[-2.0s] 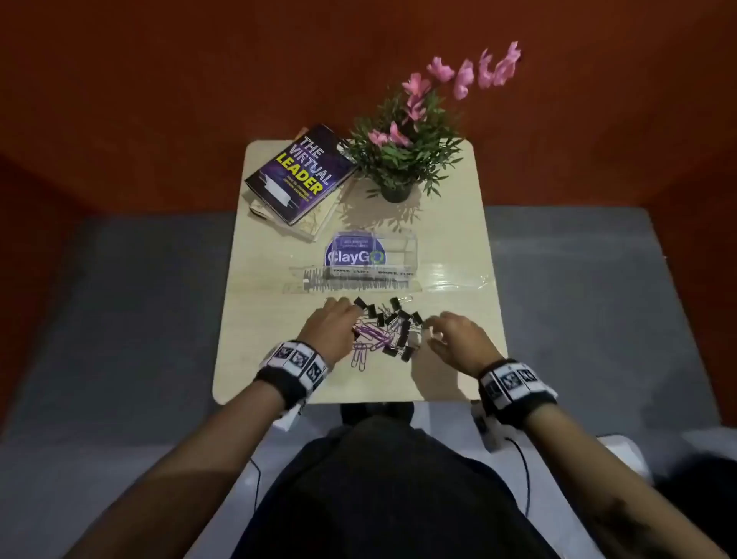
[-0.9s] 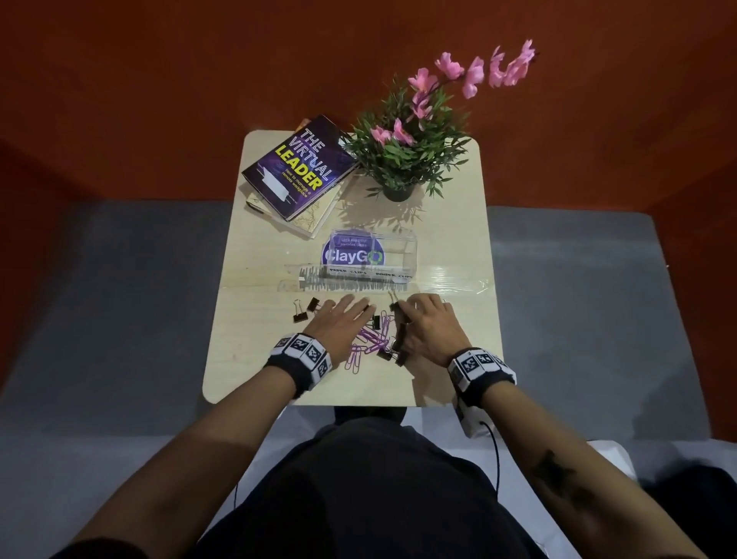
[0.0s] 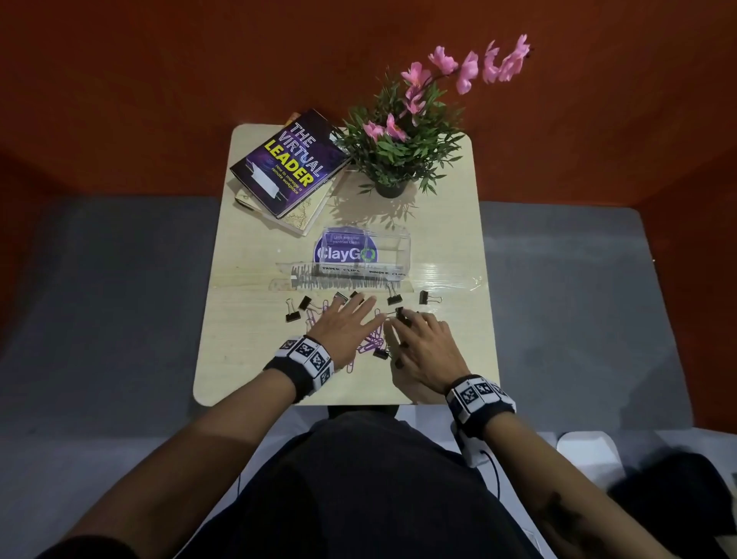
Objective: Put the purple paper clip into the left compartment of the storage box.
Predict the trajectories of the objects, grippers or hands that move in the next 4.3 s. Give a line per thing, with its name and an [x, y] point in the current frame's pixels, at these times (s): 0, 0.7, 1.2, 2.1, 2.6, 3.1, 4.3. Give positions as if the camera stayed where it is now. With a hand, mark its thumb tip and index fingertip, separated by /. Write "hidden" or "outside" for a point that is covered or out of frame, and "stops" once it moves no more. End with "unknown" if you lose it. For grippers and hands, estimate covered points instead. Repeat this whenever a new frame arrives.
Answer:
bunch of purple paper clips: [371, 338] [357, 340] [324, 328] [318, 338] [348, 341] stops
black binder clip: hidden hidden [327, 335] [327, 335] [324, 332] [328, 313] [328, 313]
black binder clip: hidden hidden [272, 326] [268, 335] [266, 340] hidden hidden
left hand: [345, 340]/[383, 310] [341, 342]/[338, 333] [276, 332]/[275, 320] [292, 355]/[298, 337] [305, 368]/[320, 337] [295, 371]/[302, 343] [322, 371]/[320, 337]
right hand: [400, 352]/[395, 325] [401, 365]/[399, 353] [350, 352]/[340, 330] [340, 335]/[324, 314] [369, 342]/[350, 315] [373, 364]/[364, 332] [391, 346]/[395, 335]

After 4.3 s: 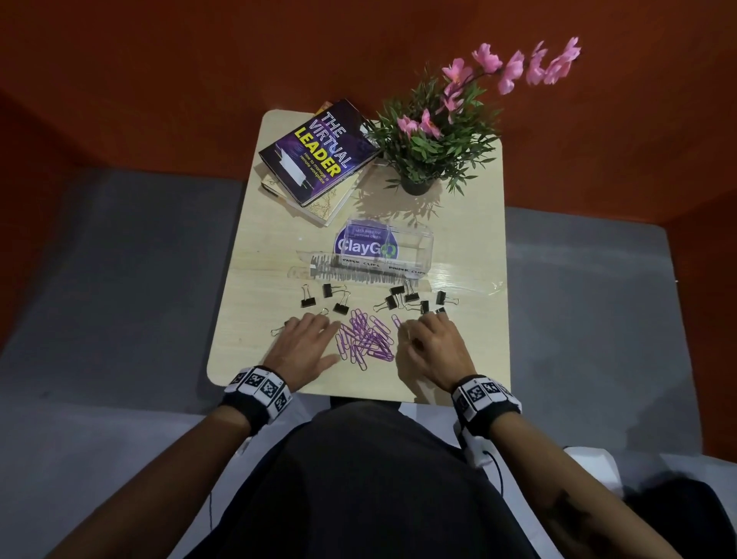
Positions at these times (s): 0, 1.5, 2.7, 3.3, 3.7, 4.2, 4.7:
bunch of purple paper clips: [365, 338] [372, 239] [367, 245] stops
bunch of purple paper clips: hidden [347, 335] [363, 334] [357, 315] [367, 232] hidden hidden
bunch of purple paper clips: hidden [383, 325] [375, 328] [381, 315] [400, 274] [382, 243] hidden
left hand: [334, 362]/[335, 328] [364, 236]/[369, 236] [367, 352]/[355, 327] [345, 321]/[347, 323] [361, 239]/[364, 235] [338, 299]/[342, 298] [347, 338]/[342, 329]
right hand: [405, 343]/[410, 333] [389, 284]/[388, 278] [378, 346]/[378, 316] [384, 321]/[394, 329] [402, 290]/[403, 291] [386, 254]/[382, 241] [373, 340]/[387, 328]

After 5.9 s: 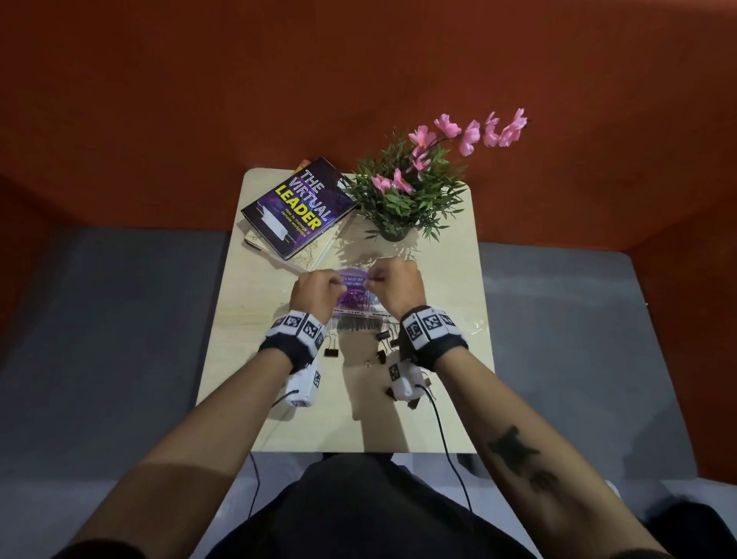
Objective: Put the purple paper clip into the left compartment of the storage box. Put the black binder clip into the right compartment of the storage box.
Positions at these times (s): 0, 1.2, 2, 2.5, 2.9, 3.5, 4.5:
black binder clip: [332, 352] [346, 358] [348, 355] hidden hidden hidden hidden
bunch of black binder clips: [386, 343] [375, 359] [375, 364] [370, 361] [395, 347] [394, 300] [394, 300]
bunch of black binder clips: hidden hidden hidden [360, 357] [348, 344] [389, 282] hidden
left hand: [343, 288]/[345, 288] [334, 383]/[343, 341] [342, 401]/[354, 327] [356, 375]/[360, 351] [355, 350]/[354, 344] [399, 289]/[398, 282] [361, 387]/[369, 348]
right hand: [367, 284]/[368, 283] [385, 380]/[381, 343] [392, 418]/[388, 351] [368, 380]/[374, 361] [394, 353]/[395, 344] [410, 310]/[411, 291] [374, 384]/[377, 352]

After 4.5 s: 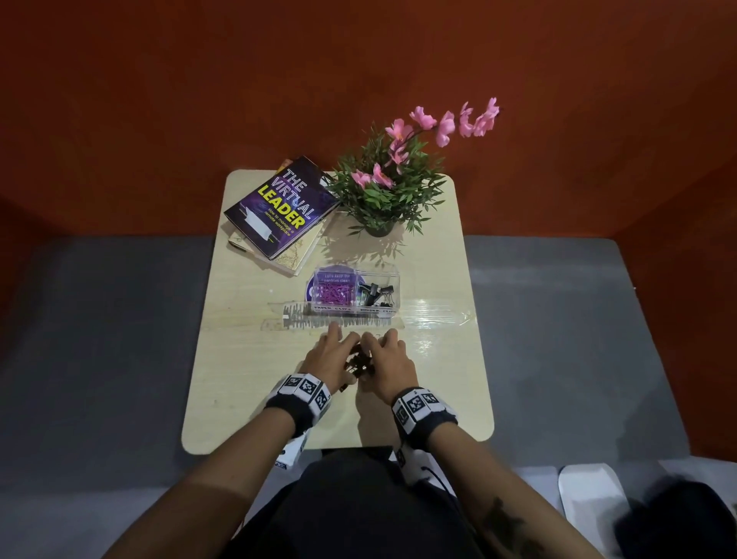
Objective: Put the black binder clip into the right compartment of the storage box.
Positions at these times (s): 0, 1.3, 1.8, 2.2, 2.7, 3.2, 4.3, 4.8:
bunch of black binder clips: [359, 362] [360, 306] hidden hidden hidden hidden hidden hidden
bunch of black binder clips: hidden [370, 347] [370, 347] [368, 348] [360, 352] [373, 351] [379, 370] [387, 336]
left hand: [351, 383]/[357, 343] [365, 316]/[369, 305] [343, 307]/[354, 303] [359, 377]/[358, 329] [347, 363]/[355, 347] [336, 352]/[339, 344] [359, 346]/[361, 332] [289, 411]/[316, 386]
right hand: [364, 379]/[366, 347] [410, 346]/[407, 338] [390, 287]/[393, 278] [381, 358]/[380, 344] [363, 362]/[364, 347] [384, 354]/[375, 352] [379, 385]/[380, 365] [380, 341]/[382, 327]

